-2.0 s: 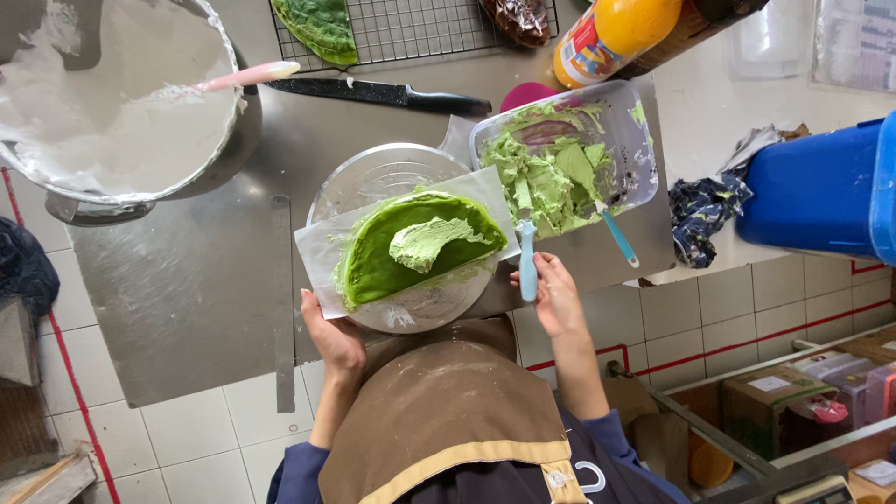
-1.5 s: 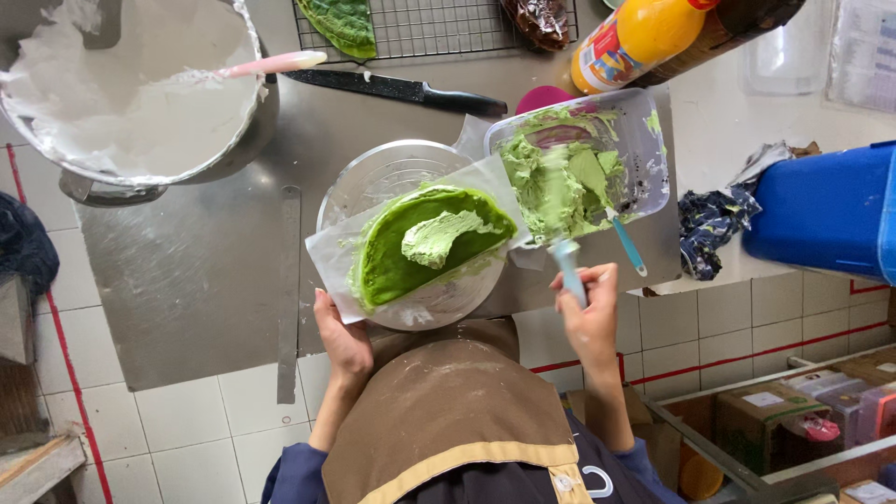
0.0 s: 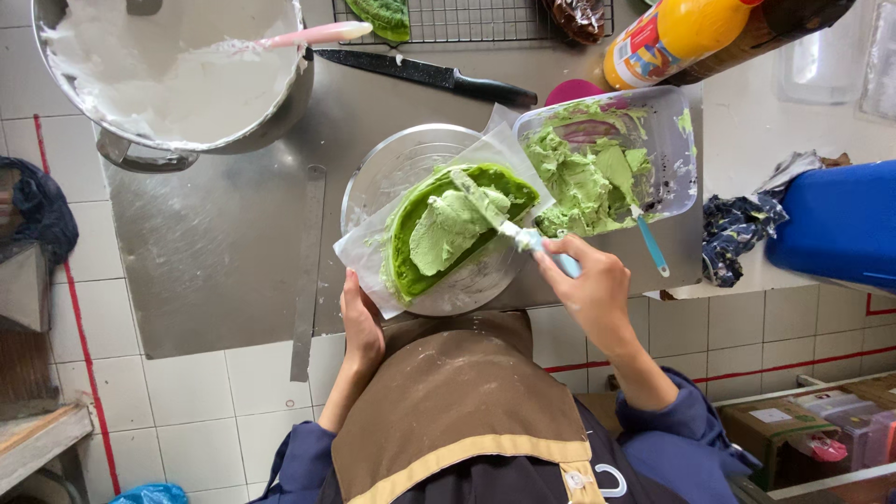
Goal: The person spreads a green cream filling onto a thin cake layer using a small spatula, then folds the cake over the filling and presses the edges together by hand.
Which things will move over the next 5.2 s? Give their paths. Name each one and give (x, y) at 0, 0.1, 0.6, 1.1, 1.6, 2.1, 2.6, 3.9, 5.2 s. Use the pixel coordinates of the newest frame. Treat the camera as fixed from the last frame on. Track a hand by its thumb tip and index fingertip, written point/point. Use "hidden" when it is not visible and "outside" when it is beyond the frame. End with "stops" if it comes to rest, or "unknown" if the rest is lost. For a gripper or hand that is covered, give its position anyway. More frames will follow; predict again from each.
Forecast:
offset spatula with light blue handle: (515, 232) (492, 251) (475, 268) (473, 265) (459, 286) (482, 248) (458, 280) (488, 226) (510, 193)
half-round green crepe cake on parchment: (454, 228) (455, 228) (456, 226) (453, 227) (453, 227) (452, 225) (453, 226) (441, 218) (443, 213)
left hand: (348, 271)/(370, 251) (349, 268)/(373, 250) (348, 272)/(372, 251) (345, 265)/(369, 246) (344, 265)/(369, 245) (344, 264)/(370, 244) (346, 265)/(370, 246) (335, 278)/(389, 267) (335, 278)/(387, 278)
right hand: (541, 256)/(547, 249) (516, 271)/(524, 273) (506, 293)/(509, 282) (500, 281)/(511, 278) (493, 304)/(497, 295) (509, 272)/(516, 264) (491, 297)/(491, 287) (511, 251)/(518, 240) (529, 214)/(542, 209)

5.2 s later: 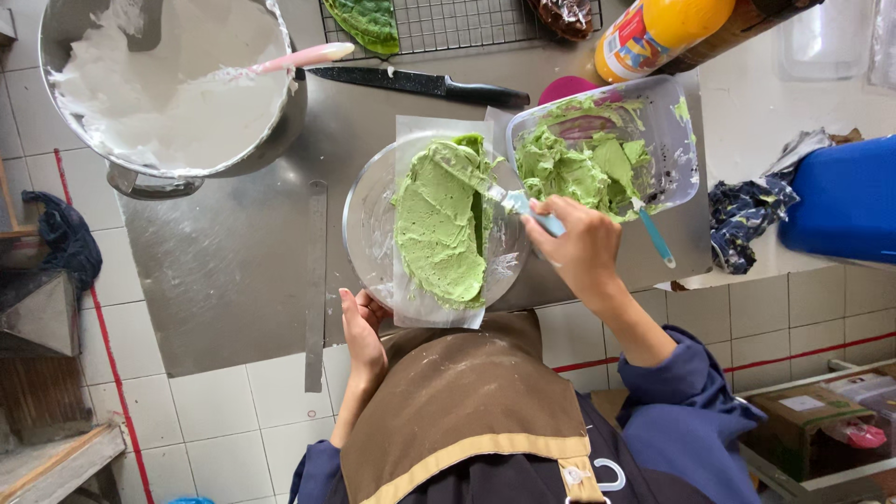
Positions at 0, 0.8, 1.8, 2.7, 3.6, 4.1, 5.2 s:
offset spatula with light blue handle: (504, 197) (502, 198) (487, 266) (533, 231) (511, 260) (492, 286) (474, 295)
half-round green crepe cake on parchment: (442, 221) (446, 222) (451, 231) (453, 230) (455, 230) stops
left hand: (340, 290)/(391, 288) (342, 289)/(391, 281) (318, 288)/(355, 261) (321, 291)/(342, 254) (330, 297)/(351, 263) (334, 295)/(357, 264) (330, 293)/(356, 254)
right hand: (524, 217)/(537, 212) (523, 214)/(536, 215) (520, 280)/(524, 268) (552, 255)/(564, 256) (534, 283)/(542, 277) (517, 306)/(526, 301) (507, 315)/(513, 309)

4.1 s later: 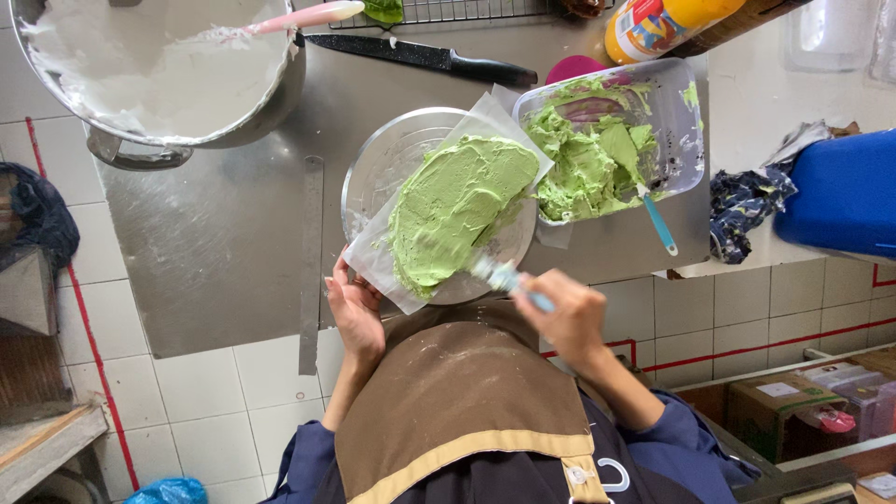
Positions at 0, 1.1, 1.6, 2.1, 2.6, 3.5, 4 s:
offset spatula with light blue handle: (490, 270) (471, 279) (489, 223) (459, 271) (494, 206) (482, 271) (545, 221)
left hand: (327, 277)/(350, 245) (323, 274)/(350, 235) (319, 266)/(343, 231) (313, 247)/(350, 215) (316, 243)/(352, 214) (302, 252)/(334, 216) (304, 256)/(338, 222)
right hand: (515, 291)/(524, 286) (504, 300)/(511, 294) (518, 247)/(526, 238) (493, 278)/(505, 267) (521, 230)/(531, 224) (513, 289)/(520, 280) (563, 245)/(576, 249)

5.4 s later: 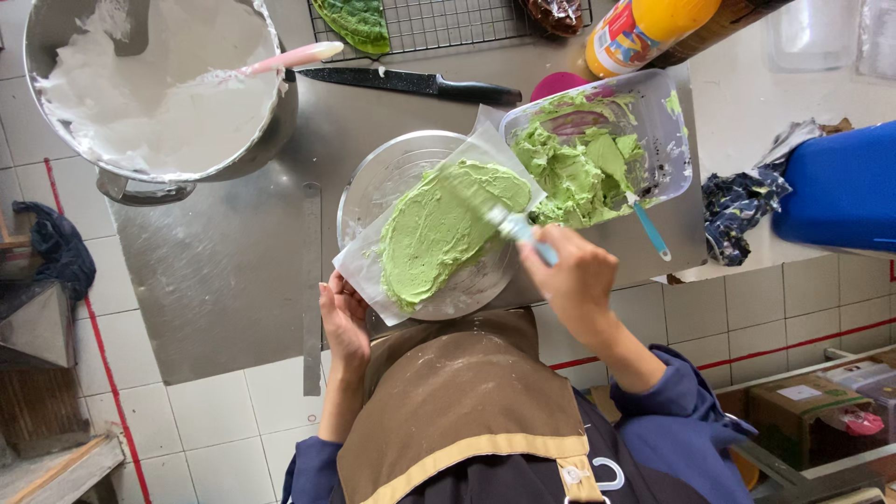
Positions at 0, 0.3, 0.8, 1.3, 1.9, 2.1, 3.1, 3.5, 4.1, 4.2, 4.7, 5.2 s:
offset spatula with light blue handle: (504, 220) (525, 215) (485, 284) (569, 231) (562, 249) stops
half-round green crepe cake on parchment: (448, 230) (449, 230) (454, 228) (454, 232) (456, 230) (456, 230) (458, 238) (459, 246) stops
thin green half crepe: (354, 22) (354, 22) (354, 22) (354, 22) (354, 22) (354, 22) (354, 22) (354, 22) outside outside outside outside
left hand: (320, 284)/(351, 260) (322, 285)/(353, 260) (324, 278)/(357, 255) (323, 273)/(355, 251) (315, 271)/(341, 247) (314, 263)/(343, 238) (311, 230)/(343, 212) (314, 198)/(341, 180) (391, 84)/(372, 52) (391, 82)/(368, 51) (393, 93)/(369, 52) (390, 79)/(367, 47)
right hand: (526, 243)/(537, 243) (543, 241)/(557, 243) (521, 304)/(527, 300) (572, 256)/(576, 258) (566, 174)/(580, 174) (503, 86)/(514, 73) (377, 31)/(377, 30) (386, 30)/(379, 30) (379, 37)/(381, 32) (382, 43)/(381, 32) (372, 21)/(375, 19) (380, 42)/(384, 30)

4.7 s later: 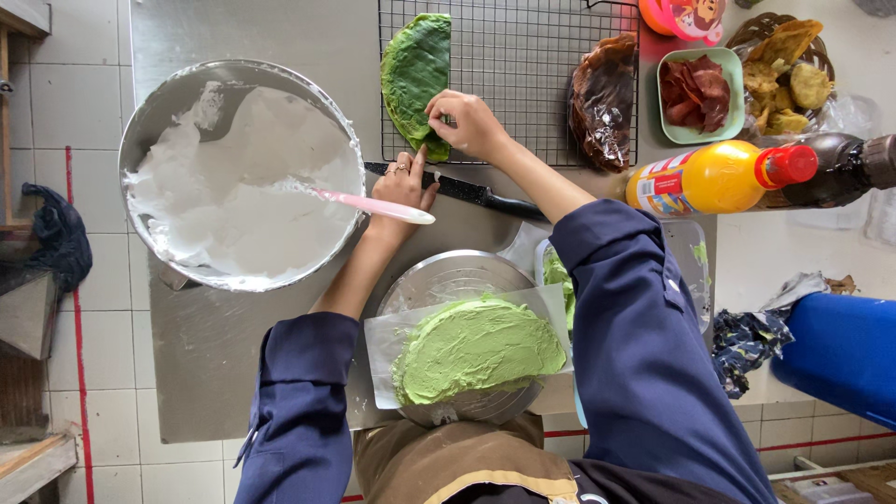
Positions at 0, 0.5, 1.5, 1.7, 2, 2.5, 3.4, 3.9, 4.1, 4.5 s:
thin green half crepe: (419, 81) (416, 78) (416, 79) (415, 76) outside (520, 102) (516, 359) (497, 381) (486, 370) (478, 367)
left hand: (435, 188)/(420, 147) (436, 179)/(419, 145) (437, 180)/(418, 136) (437, 180)/(419, 137) (436, 182)/(418, 139) (479, 206)/(483, 173) (446, 347)/(453, 320) (422, 385)/(424, 368) (415, 385)/(413, 370) (407, 399)/(402, 380)
right hand: (431, 125)/(434, 123) (434, 146)/(441, 136) (426, 104)/(432, 102) (425, 85)/(432, 85) outside unknown

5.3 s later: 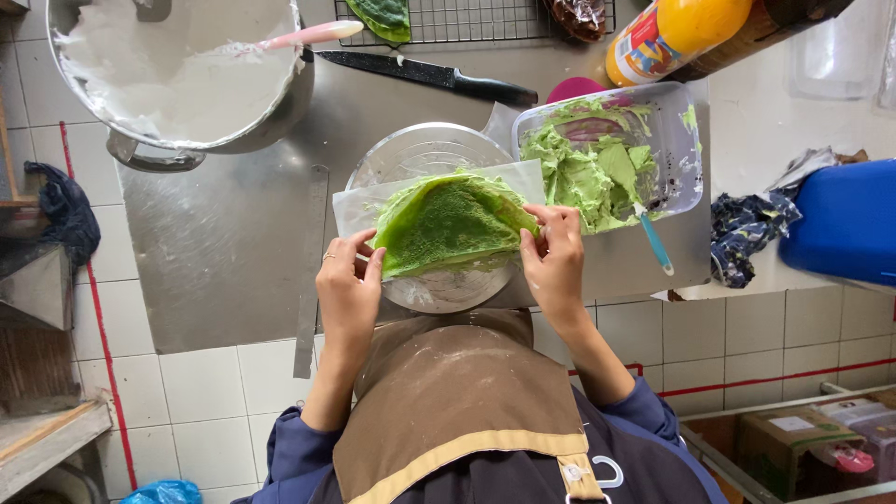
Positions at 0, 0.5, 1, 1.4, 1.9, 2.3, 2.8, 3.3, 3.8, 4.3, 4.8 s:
silicone spatula with teal handle: (638, 211) (638, 211) (638, 211) (638, 211) (643, 210) (696, 191) (696, 216) (682, 198) (669, 154) (610, 157) (526, 211)
left hand: (383, 251)/(374, 230) (380, 246)/(369, 223) (450, 263)/(448, 216) (471, 267)/(463, 212) (392, 212)/(363, 169) (332, 219)/(347, 200) (326, 222)/(345, 205) (329, 221)/(348, 205) (333, 222)/(351, 206) (340, 226)/(355, 209) (336, 239)/(353, 220)
right hand: (523, 231)/(526, 206) (519, 252)/(530, 223) (470, 271)/(479, 222) (470, 278)/(481, 224) (646, 236)/(664, 233) (704, 227)/(706, 218) (714, 232)/(712, 231) (700, 216)/(695, 214) (692, 160)/(686, 155) (628, 157)/(627, 159) (574, 224)/(564, 214)

